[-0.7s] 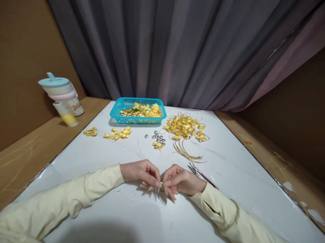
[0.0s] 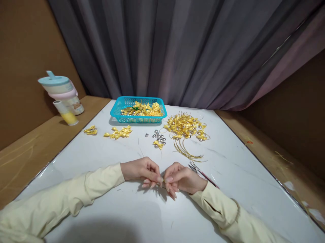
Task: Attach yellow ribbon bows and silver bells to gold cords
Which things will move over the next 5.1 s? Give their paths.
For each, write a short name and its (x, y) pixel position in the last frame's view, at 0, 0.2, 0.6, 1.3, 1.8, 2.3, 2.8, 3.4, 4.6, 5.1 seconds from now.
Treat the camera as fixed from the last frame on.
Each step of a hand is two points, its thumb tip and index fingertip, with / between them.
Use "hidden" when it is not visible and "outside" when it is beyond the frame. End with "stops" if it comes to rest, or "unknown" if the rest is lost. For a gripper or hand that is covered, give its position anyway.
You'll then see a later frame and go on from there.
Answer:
gold cord loop: (162, 184) (162, 183) (160, 181) (161, 183) (162, 179) (160, 180) (161, 181) (160, 178) (179, 151) (164, 156)
left hand: (162, 181)/(158, 183) (161, 180)/(158, 181) (162, 176)/(158, 178) (163, 179)/(158, 184) (164, 174)/(158, 180) (164, 175)/(158, 180) (163, 176)/(158, 183) (164, 172)/(158, 179) (158, 139)/(156, 138) (160, 143)/(157, 141)
right hand: (167, 180)/(166, 186) (167, 179)/(164, 184) (164, 180)/(160, 185) (164, 182)/(160, 188) (164, 179)/(160, 182) (163, 179)/(160, 186) (164, 180)/(161, 187) (163, 176)/(158, 186) (178, 146)/(175, 153) (168, 154)/(167, 156)

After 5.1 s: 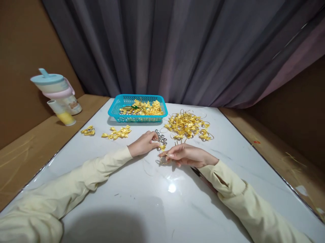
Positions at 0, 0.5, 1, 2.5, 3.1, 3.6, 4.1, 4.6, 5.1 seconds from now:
yellow ribbon bow with silver bell: (161, 146) (161, 148) (167, 150) (168, 162) (150, 163) (160, 165) (169, 148) (170, 154) (171, 156)
gold cord loop: (164, 159) (172, 156) (181, 151) (187, 161) (176, 171) (179, 159) (175, 167) (173, 159) (175, 161)
gold needle with thread: hidden (168, 150) hidden (179, 157) hidden hidden (176, 167) hidden hidden
left hand: (160, 144)/(157, 141) (161, 150)/(159, 146) (169, 152)/(165, 148) (170, 164)/(169, 163) (149, 161)/(153, 161) (160, 163)/(164, 161) (168, 149)/(170, 146) (169, 157)/(173, 157) (169, 161)/(175, 157)
right hand: (168, 157)/(167, 159) (171, 151)/(169, 153) (180, 144)/(178, 147) (188, 159)/(186, 162) (180, 159)/(179, 162) (186, 156)/(187, 157) (180, 168)/(181, 174) (173, 157)/(174, 164) (180, 157)/(177, 165)

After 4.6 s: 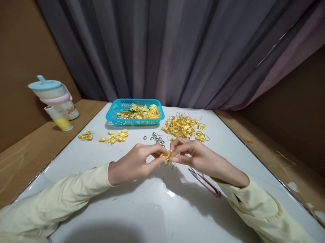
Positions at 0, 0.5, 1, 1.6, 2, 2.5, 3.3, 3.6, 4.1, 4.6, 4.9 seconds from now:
yellow ribbon bow with silver bell: (167, 156) (167, 158) (167, 158) (169, 162) (165, 160) (162, 164) (159, 163) stops
gold cord loop: (170, 161) (171, 163) (171, 163) (172, 165) (168, 167) (163, 173) (164, 198) (164, 197) stops
left hand: (165, 159)/(169, 158) (166, 162)/(172, 159) (165, 162)/(170, 159) (167, 165)/(172, 164) (164, 159)/(163, 159) (159, 168)/(158, 168) (164, 200)/(163, 200) (163, 198)/(163, 200) (161, 202)/(163, 200) (162, 200)/(160, 203) (162, 200)/(159, 201)
right hand: (169, 159)/(170, 165) (177, 158)/(174, 166) (179, 162)/(172, 167) (185, 164)/(176, 170) (176, 160)/(172, 164) (165, 170)/(165, 175) (169, 198)/(172, 205) (170, 198)/(170, 205) (171, 196)/(167, 203) (169, 198)/(163, 203) (166, 197)/(163, 201)

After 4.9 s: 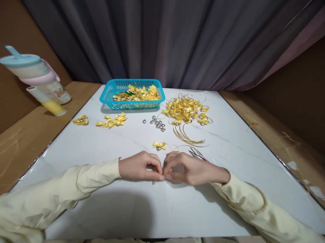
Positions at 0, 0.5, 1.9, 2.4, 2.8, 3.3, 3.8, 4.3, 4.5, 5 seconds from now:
yellow ribbon bow with silver bell: (159, 146) (159, 146) (162, 143) (163, 144) (167, 144) stops
gold cord loop: (165, 175) (163, 157) (170, 147) (170, 154) (171, 156) (170, 155) (169, 155) (170, 154) stops
left hand: (163, 180)/(160, 181) (164, 161)/(161, 164) (173, 155)/(171, 146) (172, 150)/(170, 152) (171, 151)/(168, 154) (171, 152)/(167, 154) (171, 154)/(167, 157) (171, 152)/(170, 156) (170, 151)/(170, 157) (170, 148)/(169, 155)
right hand: (167, 177)/(164, 181) (171, 158)/(163, 164) (176, 145)/(173, 151) (173, 148)/(171, 154) (174, 151)/(168, 156) (174, 152)/(171, 156) (174, 152)/(171, 157) (175, 150)/(172, 155) (175, 150)/(170, 156) (173, 150)/(171, 156)

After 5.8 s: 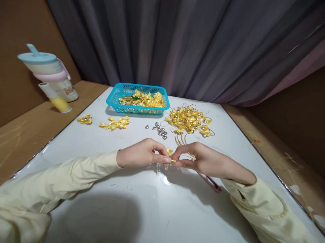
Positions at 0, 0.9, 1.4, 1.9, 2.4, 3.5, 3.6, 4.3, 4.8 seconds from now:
gold cord loop: (171, 163) (172, 159) (170, 158) (169, 156) (168, 158) (167, 156) (167, 156) (168, 157) (167, 159)
left hand: (171, 161)/(169, 166) (169, 150)/(170, 153) (165, 154)/(163, 151) (167, 154)/(166, 152) (165, 155)/(166, 153) (165, 146)/(160, 155) (166, 147)/(160, 155) (166, 152)/(163, 158) (168, 149)/(161, 156)
right hand: (175, 163)/(171, 166) (178, 152)/(170, 157) (175, 154)/(173, 160) (177, 153)/(170, 159) (175, 153)/(169, 160) (171, 152)/(169, 158) (171, 152)/(169, 158) (171, 152)/(168, 157) (176, 157)/(168, 142)

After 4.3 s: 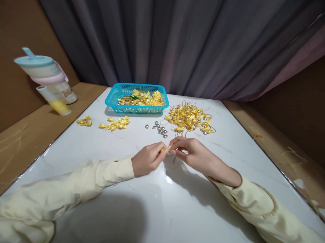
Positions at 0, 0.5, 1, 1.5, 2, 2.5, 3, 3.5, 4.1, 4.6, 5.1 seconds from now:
yellow ribbon bow with silver bell: (167, 149) (169, 148) (169, 153) (167, 152) (165, 151) (166, 152) (163, 143) (167, 144) (156, 130) (169, 149) (170, 148)
gold cord loop: (169, 155) (168, 158) (165, 163) (166, 158) (164, 158) (164, 159) (162, 151) (170, 150) (159, 135) (172, 155) (172, 157)
gold needle with thread: hidden hidden (175, 143) (185, 127) (249, 88) (274, 83) (207, 128) (180, 146) (158, 178) (175, 161) (177, 157)
left hand: (167, 151)/(164, 157) (169, 148)/(163, 155) (169, 153)/(164, 159) (167, 151)/(162, 157) (167, 150)/(161, 156) (167, 152)/(160, 158) (163, 144)/(158, 151) (166, 143)/(162, 150) (158, 130)/(154, 135) (169, 146)/(164, 154) (169, 147)/(164, 154)
right hand: (172, 150)/(169, 156) (178, 156)/(169, 141) (174, 140)/(173, 147) (194, 122)/(186, 130) (249, 78)/(239, 67) (291, 59)/(280, 42) unknown

